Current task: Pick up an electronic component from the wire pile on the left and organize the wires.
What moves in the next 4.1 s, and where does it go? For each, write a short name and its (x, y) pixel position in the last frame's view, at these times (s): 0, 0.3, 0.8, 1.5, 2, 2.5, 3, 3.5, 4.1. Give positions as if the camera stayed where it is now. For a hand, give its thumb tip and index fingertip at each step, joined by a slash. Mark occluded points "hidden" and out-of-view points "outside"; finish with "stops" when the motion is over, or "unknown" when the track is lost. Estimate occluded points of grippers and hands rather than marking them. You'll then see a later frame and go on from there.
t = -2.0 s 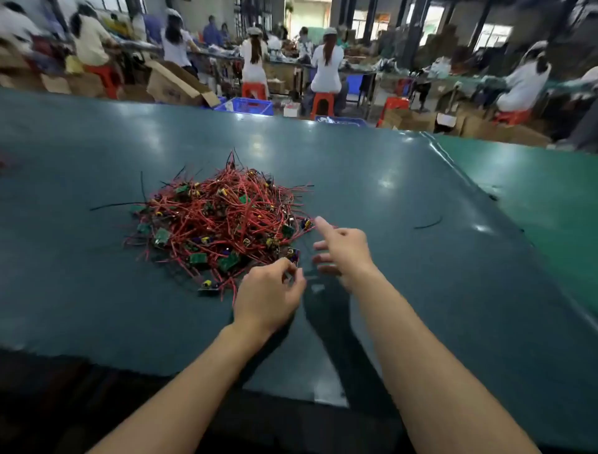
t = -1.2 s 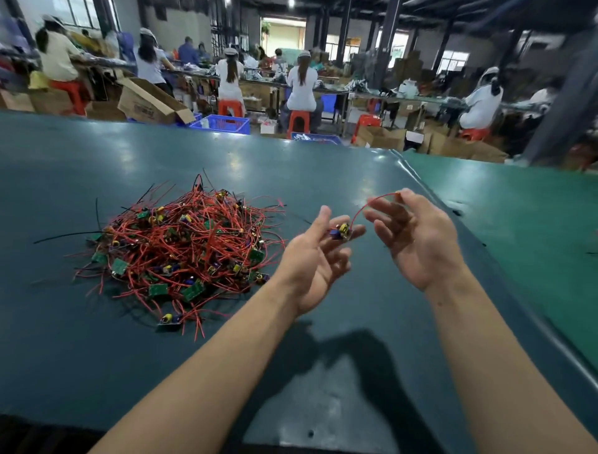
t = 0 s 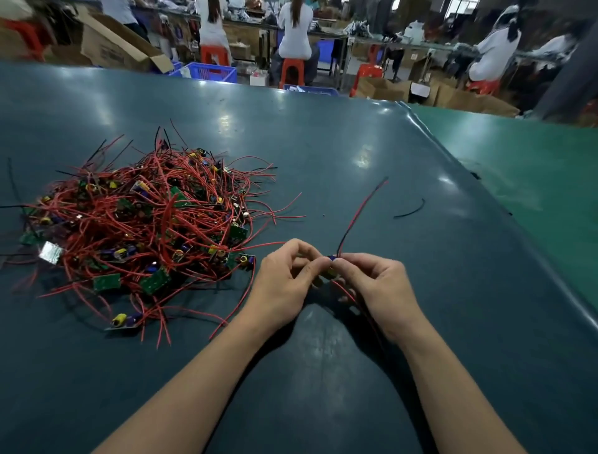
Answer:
small circuit board with red and black wires: (332, 263) (351, 244) (321, 247) (358, 212) (347, 208) (338, 205) stops
small circuit board with red and black wires: hidden hidden hidden hidden hidden (241, 217) (305, 143) (327, 244) (325, 243)
left hand: (325, 259)/(322, 262) (320, 248)/(317, 273) (326, 259)/(326, 255) (320, 263)/(324, 270) (320, 260)/(328, 273) (315, 268)/(320, 286) (316, 255)/(323, 262) (320, 243)/(326, 244) (325, 253)/(320, 240)
right hand: (332, 264)/(331, 262) (351, 233)/(354, 238) (331, 240)/(333, 247) (360, 207)/(364, 211) (310, 185)/(317, 197) (240, 204)/(244, 216) (299, 142)/(304, 149) (326, 250)/(320, 241) (342, 238)/(334, 242)

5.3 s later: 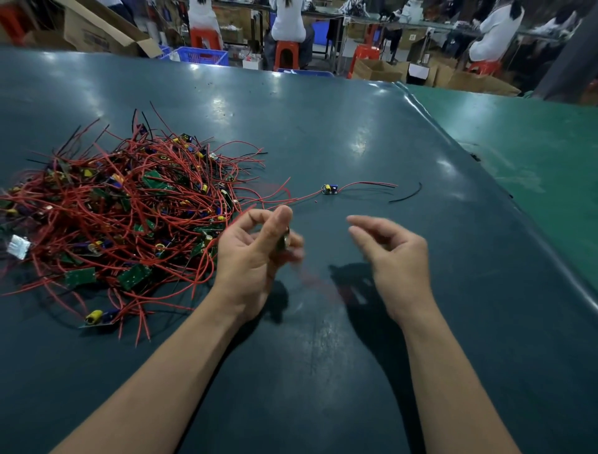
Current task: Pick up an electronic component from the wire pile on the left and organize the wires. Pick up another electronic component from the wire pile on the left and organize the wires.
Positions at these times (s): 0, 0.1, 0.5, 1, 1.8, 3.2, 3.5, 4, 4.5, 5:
small circuit board with red and black wires: (283, 241) (294, 250) (312, 271) (305, 274) (308, 278) (306, 268) (362, 226) (456, 242) (439, 255) (438, 259)
left hand: (291, 217)/(279, 226) (301, 224)/(292, 234) (320, 242)/(322, 262) (317, 246)/(323, 270) (316, 255)/(321, 278) (313, 238)/(326, 245) (299, 241)/(302, 246) (270, 222)/(275, 221) (287, 236)/(293, 238) (237, 162)/(232, 167)
right hand: (348, 232)/(349, 224) (320, 246)/(310, 241) (328, 232)/(314, 234) (324, 231)/(324, 240) (335, 230)/(328, 240) (310, 264)/(307, 284) (360, 232)/(355, 239) (441, 241)/(440, 245) (441, 251)/(431, 249) (373, 233)/(363, 243)

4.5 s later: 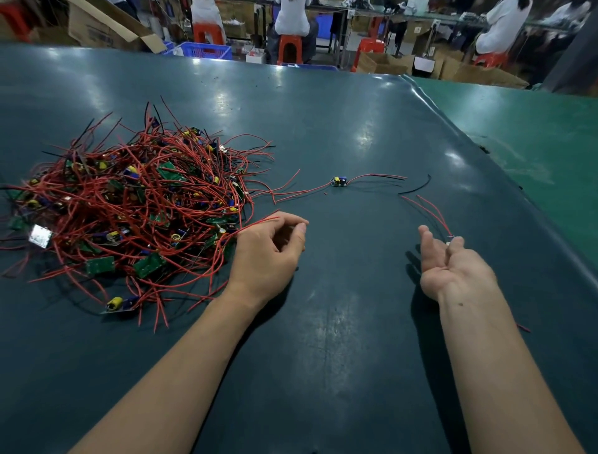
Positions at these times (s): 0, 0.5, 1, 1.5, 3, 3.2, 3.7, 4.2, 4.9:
small circuit board with red and black wires: hidden hidden hidden (219, 182) (336, 238) (328, 232) (315, 228) (324, 227) (314, 220)
left hand: (300, 226)/(306, 227) (254, 151)/(248, 157) (187, 196)/(162, 178) (149, 119)/(137, 117) (340, 230)/(339, 235) (333, 238)/(326, 231) (303, 211)/(307, 228) (322, 222)/(319, 235) (316, 218)/(303, 232)
right hand: (452, 241)/(442, 239) (384, 223)/(375, 233) (374, 222)/(367, 229) (373, 222)/(365, 229) (340, 221)/(344, 224) (338, 226)/(343, 229) (332, 228)/(333, 227) (334, 226)/(329, 218) (388, 201)/(377, 212)

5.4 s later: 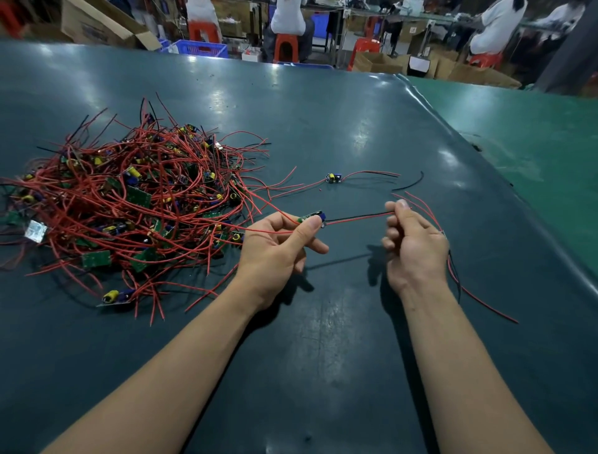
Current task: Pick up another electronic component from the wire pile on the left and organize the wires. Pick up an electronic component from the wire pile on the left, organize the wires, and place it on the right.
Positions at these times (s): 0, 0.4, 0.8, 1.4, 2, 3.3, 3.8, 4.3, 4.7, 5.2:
small circuit board with red and black wires: (313, 219) (285, 214) (330, 230) (325, 248) (314, 220) hidden (439, 243) stops
small circuit board with red and black wires: hidden hidden hidden hidden hidden hidden hidden hidden (345, 221) (320, 216)
left hand: (315, 216)/(302, 228) (301, 197)/(276, 216) (327, 225)/(318, 212) (335, 252)/(324, 255) (313, 216)/(318, 216) (302, 219)/(312, 222) (254, 164)/(234, 168) (221, 122)/(211, 110) (330, 224)/(333, 226) (319, 213)/(314, 219)
right hand: (394, 203)/(386, 207) (343, 218)/(355, 204) (338, 214)/(325, 211) (371, 203)/(370, 209) (337, 210)/(326, 238) (435, 216)/(413, 216) (387, 194)/(366, 230) (388, 196)/(365, 231) (348, 204)/(334, 212) (335, 214)/(327, 209)

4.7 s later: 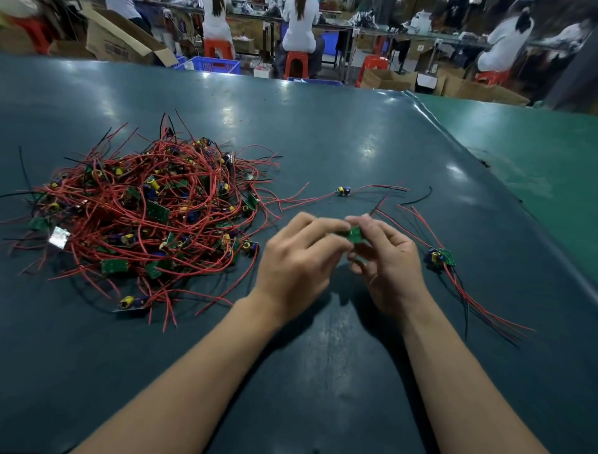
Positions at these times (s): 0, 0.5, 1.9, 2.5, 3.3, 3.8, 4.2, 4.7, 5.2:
small circuit board with red and black wires: (355, 234) (330, 228) (331, 236) (325, 231) (331, 226) (340, 237) (336, 232) (359, 228) (452, 220)
left hand: (340, 237)/(343, 239) (329, 226)/(324, 231) (332, 246)/(324, 239) (325, 232)/(322, 209) (329, 228)/(322, 202) (335, 238)/(331, 244) (328, 233)/(321, 237) (323, 233)/(326, 221) (272, 205)/(275, 196)
right hand: (358, 217)/(344, 225) (345, 227)/(337, 222) (401, 223)/(388, 226) (322, 241)/(331, 213) (342, 226)/(325, 216) (364, 212)/(352, 214) (449, 206)/(431, 204) (356, 225)/(349, 252) (455, 214)/(426, 222)

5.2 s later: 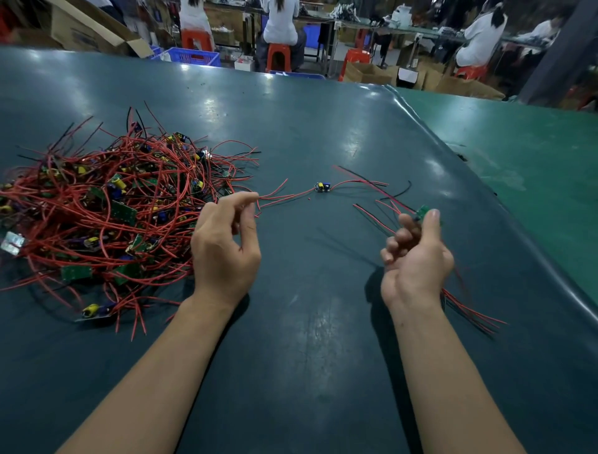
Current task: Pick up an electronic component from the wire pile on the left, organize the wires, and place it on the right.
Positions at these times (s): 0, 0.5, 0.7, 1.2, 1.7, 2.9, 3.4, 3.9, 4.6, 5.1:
small circuit board with red and black wires: (427, 216) (410, 238) stops
small circuit board with red and black wires: hidden hidden hidden (334, 249) (312, 244) (300, 234) (297, 235) (310, 235) (260, 200) (293, 243)
left hand: (247, 204)/(250, 195) (225, 228)/(211, 229) (228, 221)/(220, 224) (297, 236)/(307, 237) (320, 239)/(309, 247) (304, 240)/(300, 229) (301, 241)/(300, 231) (310, 246)/(309, 230) (255, 202)/(257, 196) (297, 219)/(307, 236)
right hand: (431, 210)/(403, 218) (371, 223)/(357, 220) (360, 221)/(349, 219) (328, 223)/(319, 225) (313, 234)/(319, 219) (321, 223)/(308, 229) (366, 212)/(351, 216) (332, 221)/(325, 223) (390, 211)/(384, 202) (339, 212)/(320, 228)

